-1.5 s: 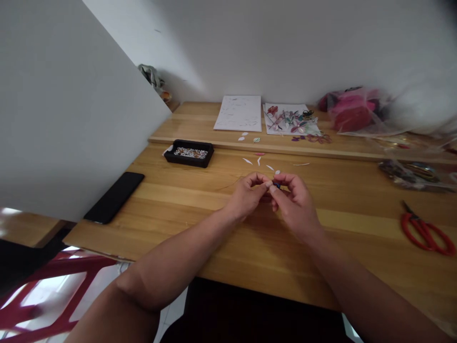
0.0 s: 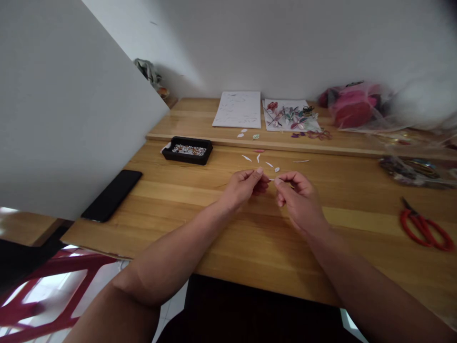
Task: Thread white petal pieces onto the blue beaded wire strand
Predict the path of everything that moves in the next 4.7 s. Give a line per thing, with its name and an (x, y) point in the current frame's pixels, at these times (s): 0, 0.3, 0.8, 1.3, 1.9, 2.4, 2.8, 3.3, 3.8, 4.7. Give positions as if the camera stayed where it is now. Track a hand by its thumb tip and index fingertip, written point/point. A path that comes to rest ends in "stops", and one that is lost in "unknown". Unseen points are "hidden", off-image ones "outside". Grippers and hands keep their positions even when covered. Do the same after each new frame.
left hand: (266, 165)/(267, 180) (269, 167)/(267, 181) (273, 173)/(265, 183) (268, 167)/(268, 182) (267, 171)/(267, 185) (269, 176)/(270, 181) stops

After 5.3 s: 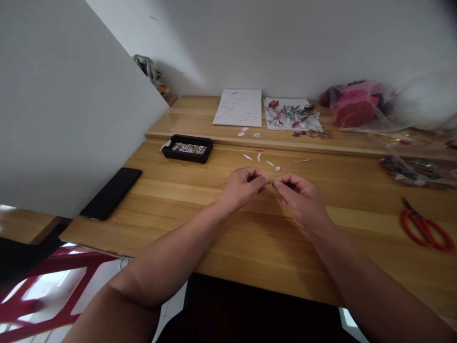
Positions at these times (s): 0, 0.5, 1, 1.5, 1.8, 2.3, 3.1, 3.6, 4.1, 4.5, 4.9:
blue beaded wire strand: (271, 182) (273, 183) (272, 181) (274, 181) (274, 181) (274, 180) (274, 181) (273, 181) (275, 180) (275, 179) (277, 175)
left hand: (270, 177)/(263, 186) (270, 180)/(264, 186) (270, 174)/(264, 184) (277, 180)/(270, 182) (278, 179)/(269, 182) (276, 177)/(267, 181) (276, 180)/(269, 184) (274, 180)/(266, 184) (276, 180)/(269, 182) (276, 179)/(271, 185) (271, 176)/(271, 193)
right hand: (272, 181)/(275, 187) (273, 181)/(278, 188) (270, 180)/(276, 187) (273, 179)/(279, 186) (273, 180)/(278, 185) (275, 178)/(278, 183) (275, 179)/(277, 183) (274, 180)/(275, 184) (276, 178)/(277, 181) (277, 177)/(279, 180) (280, 175)/(284, 178)

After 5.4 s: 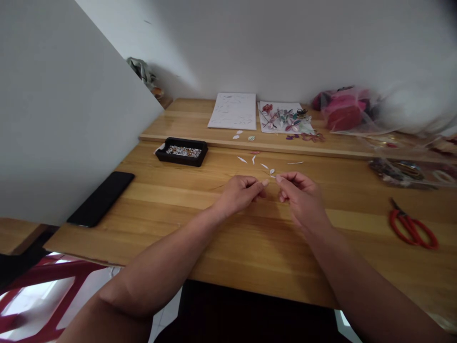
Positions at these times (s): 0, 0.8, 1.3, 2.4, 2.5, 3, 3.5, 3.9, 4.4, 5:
blue beaded wire strand: (273, 177) (272, 177) (269, 180) (269, 182) (269, 182) (268, 182) (269, 182) (268, 180) (266, 175) (264, 185)
left hand: (269, 180)/(264, 197) (266, 177)/(269, 194) (270, 185)/(268, 181) (272, 182)/(264, 184) (272, 182)/(264, 185) (269, 182)/(262, 186) (270, 183)/(264, 184) (268, 181)/(261, 184) (262, 175)/(259, 179) (262, 183)/(260, 184)
right hand: (275, 176)/(279, 180) (274, 177)/(278, 180) (270, 180)/(274, 184) (269, 182)/(272, 184) (269, 182)/(272, 184) (269, 182)/(271, 185) (269, 181)/(272, 184) (269, 180)/(271, 178) (268, 183)/(273, 184) (269, 186)/(268, 187)

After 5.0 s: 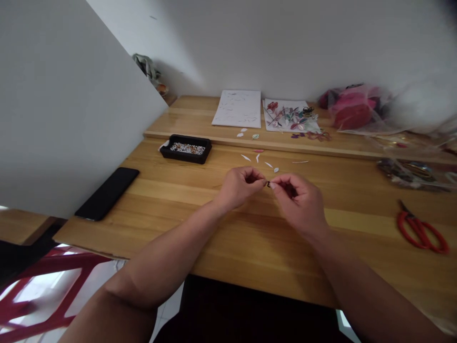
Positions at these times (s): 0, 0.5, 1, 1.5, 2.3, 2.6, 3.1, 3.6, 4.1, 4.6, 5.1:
blue beaded wire strand: (268, 184) (275, 189) (269, 176) (272, 187) (275, 187) (274, 188) (274, 191) (277, 187) (269, 179) (278, 191) (270, 177)
right hand: (274, 184)/(272, 185) (272, 183)/(274, 184) (265, 187)/(271, 192) (275, 182)/(274, 184) (276, 180)/(277, 182) (274, 181)/(276, 183) (271, 182)/(275, 184) (271, 185)/(276, 185) (268, 188)/(271, 192) (273, 180)/(276, 183) (264, 190)/(270, 196)

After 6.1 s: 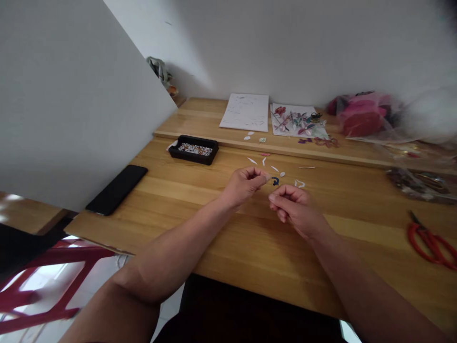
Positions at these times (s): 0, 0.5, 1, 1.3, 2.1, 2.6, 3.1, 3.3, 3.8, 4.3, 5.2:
blue beaded wire strand: (276, 180) (283, 199) (279, 180) (276, 182) (279, 178) (283, 194) (287, 195) (286, 193) (277, 183) (284, 194) (283, 193)
left hand: (274, 175)/(266, 180) (282, 193)/(275, 194) (275, 176)/(267, 181) (274, 177)/(267, 182) (275, 175)/(268, 179) (282, 189)/(274, 191) (283, 191)/(277, 191) (283, 189)/(277, 190) (274, 177)/(267, 182) (281, 187)/(274, 192) (282, 190)/(275, 192)
right hand: (268, 195)/(275, 201) (281, 184)/(283, 188) (268, 193)/(273, 198) (277, 192)/(279, 196) (270, 194)/(278, 198) (286, 183)/(287, 186) (284, 180)/(286, 184) (282, 182)/(286, 185) (272, 192)/(279, 198) (286, 182)/(287, 186) (285, 186)/(283, 188)

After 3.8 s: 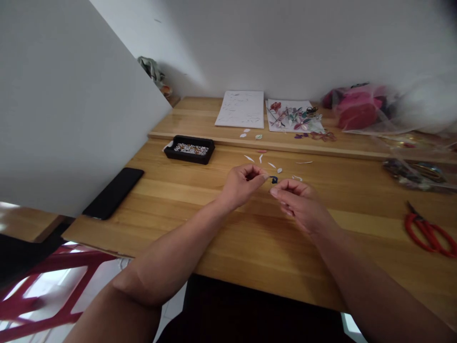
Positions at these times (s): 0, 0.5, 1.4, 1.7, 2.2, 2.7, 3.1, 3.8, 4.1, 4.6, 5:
blue beaded wire strand: (274, 179) (281, 190) (281, 189) (280, 191) (283, 195) (280, 180) (273, 177) (282, 187) (273, 176) (280, 192) (281, 184)
left hand: (271, 174)/(264, 179) (278, 184)/(272, 188) (279, 186)/(272, 189) (278, 186)/(271, 188) (278, 188)/(272, 190) (273, 176)/(268, 181) (270, 173)/(263, 177) (276, 180)/(270, 185) (268, 172)/(262, 175) (278, 186)/(270, 187) (276, 179)/(269, 182)
right hand: (270, 189)/(277, 195) (283, 178)/(284, 182) (282, 183)/(280, 184) (281, 182)/(279, 183) (279, 181)/(281, 184) (270, 187)/(277, 191) (272, 188)/(277, 193) (276, 181)/(280, 185) (269, 188)/(276, 193) (282, 180)/(282, 183) (274, 183)/(281, 186)

